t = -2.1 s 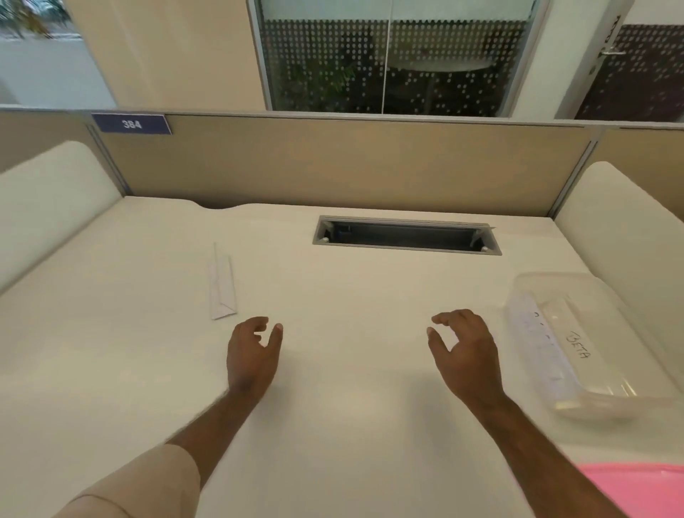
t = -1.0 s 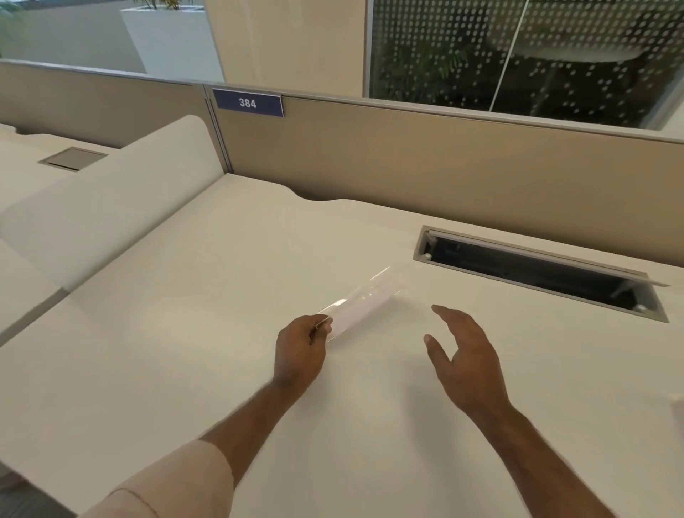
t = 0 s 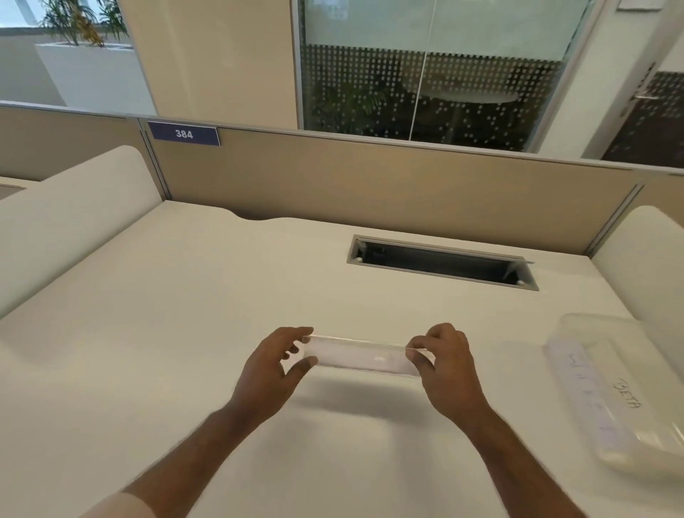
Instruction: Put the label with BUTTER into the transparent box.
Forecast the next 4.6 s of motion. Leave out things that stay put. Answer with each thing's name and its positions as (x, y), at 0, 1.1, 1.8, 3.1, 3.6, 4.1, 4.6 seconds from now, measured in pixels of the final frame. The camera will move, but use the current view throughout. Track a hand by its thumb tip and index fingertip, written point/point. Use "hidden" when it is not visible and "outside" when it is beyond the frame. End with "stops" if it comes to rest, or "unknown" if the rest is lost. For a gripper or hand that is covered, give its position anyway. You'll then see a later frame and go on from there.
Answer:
clear label holder with BUTTER written on white paper: (360, 356) (396, 394) (397, 375) (428, 386) (476, 394) (639, 370) outside
left hand: (314, 358)/(313, 331) (341, 364)/(339, 358) (327, 334)/(329, 362) (342, 328)/(351, 361) (367, 345)/(381, 342) (463, 386)/(449, 350) (477, 401)/(450, 361)
right hand: (410, 350)/(406, 351) (433, 355)/(433, 377) (467, 339)/(441, 372) (482, 435)/(484, 363) (520, 440)/(524, 379) (658, 419)/outside outside

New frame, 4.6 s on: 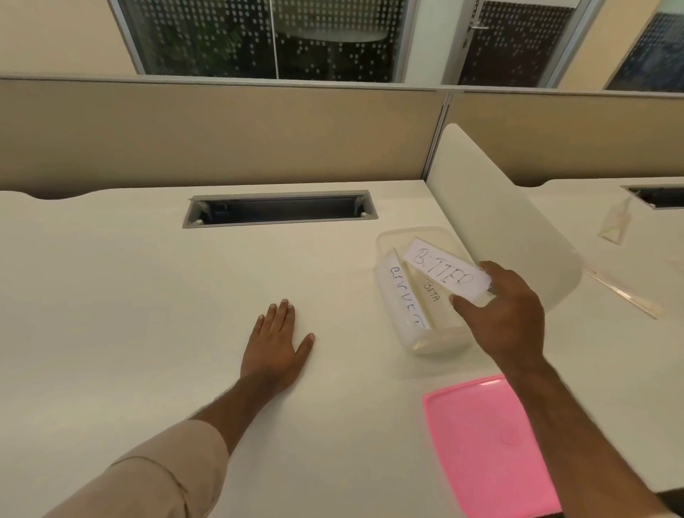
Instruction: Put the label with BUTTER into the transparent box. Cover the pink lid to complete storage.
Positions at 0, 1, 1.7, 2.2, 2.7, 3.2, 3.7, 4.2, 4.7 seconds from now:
clear label holder with BUTTER written on white paper: (447, 269) (397, 281) (397, 281) (397, 281) (397, 281) (397, 281) (397, 281) hidden hidden
pink plastic lid: (508, 446) (508, 446) (514, 440) (451, 410) (355, 386) (237, 346) (285, 307) (364, 260) (421, 299)
left hand: (308, 333)/(287, 303) (308, 334)/(287, 304) (305, 345)/(286, 318) (352, 387)/(331, 343) (293, 369)/(298, 367) (193, 347)/(202, 346) (268, 335)/(280, 324) (295, 297)/(271, 275) (316, 238)/(292, 245)
right hand: (453, 299)/(481, 264) (449, 311)/(451, 310) (449, 385)/(428, 379) (407, 344)/(387, 342) (342, 317)/(327, 308) (339, 301)/(354, 291) (328, 308)/(337, 284) (422, 297)/(417, 249) (475, 296)/(452, 264)

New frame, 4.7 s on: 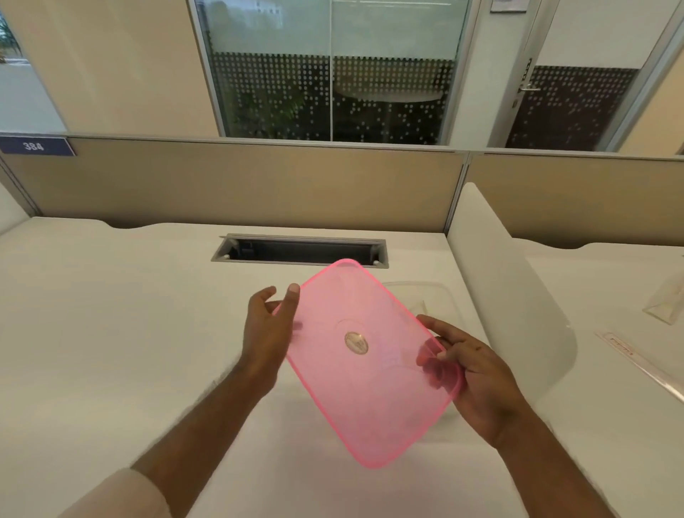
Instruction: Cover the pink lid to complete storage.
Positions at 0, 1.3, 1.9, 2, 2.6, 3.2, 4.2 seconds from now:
pink plastic lid: (366, 356) (424, 330) (426, 329) (425, 328) (427, 331) stops
left hand: (290, 284)/(276, 287) (378, 308)/(371, 309) (386, 308)/(383, 311) (385, 307)/(383, 308) (383, 308)/(361, 294) (384, 274)/(383, 283) (387, 277)/(375, 293)
right hand: (439, 360)/(416, 323) (473, 336)/(471, 331) (475, 338)/(472, 346) (464, 325)/(467, 325) (442, 273)/(450, 290) (446, 275)/(451, 289) (446, 277)/(454, 295)

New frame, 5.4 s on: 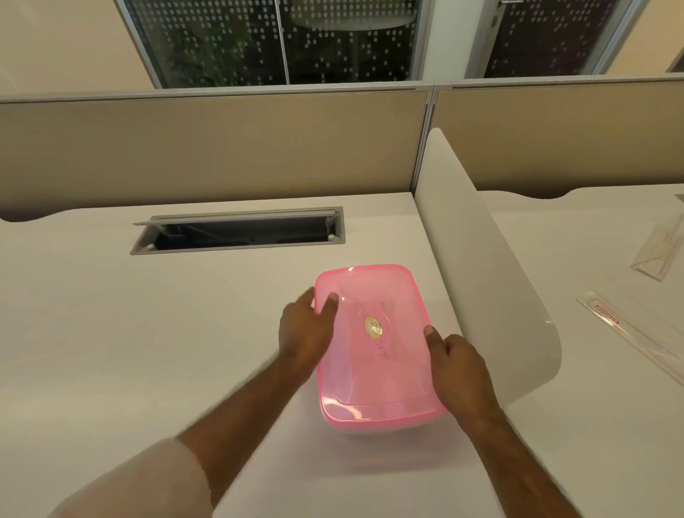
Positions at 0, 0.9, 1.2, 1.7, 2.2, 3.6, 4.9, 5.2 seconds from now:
left hand: (330, 291)/(328, 290) (319, 340)/(318, 367) (319, 340)/(316, 367) (320, 341)/(316, 365) (322, 341)/(316, 366) (320, 343)/(313, 367) (327, 342)/(320, 361) (324, 343)/(318, 363)
right hand: (432, 325)/(439, 360) (432, 325)/(440, 363) (434, 367)/(458, 417) (438, 378)/(462, 427) (439, 356)/(445, 388) (421, 329)/(441, 369) (420, 301)/(442, 308) (415, 267)/(423, 295)

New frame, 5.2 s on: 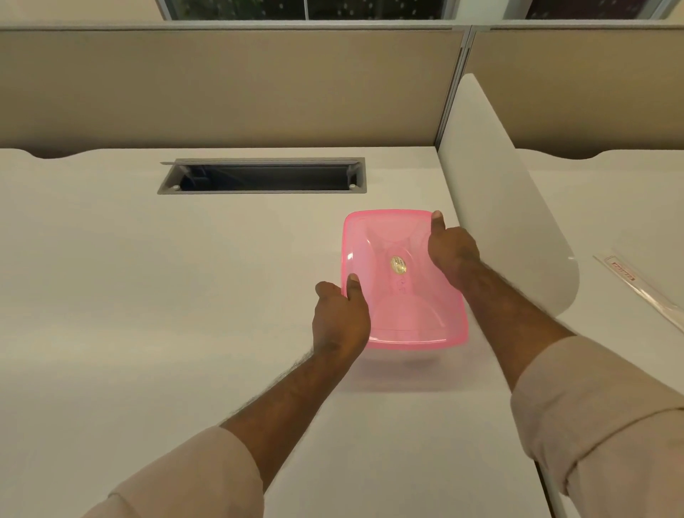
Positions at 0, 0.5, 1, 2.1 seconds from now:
left hand: (347, 275)/(341, 294) (356, 211)/(346, 222) (354, 202)/(352, 226) (340, 247)/(336, 272)
right hand: (438, 211)/(443, 242) (441, 215)/(439, 231) (440, 216)/(436, 230) (438, 218)/(457, 223)

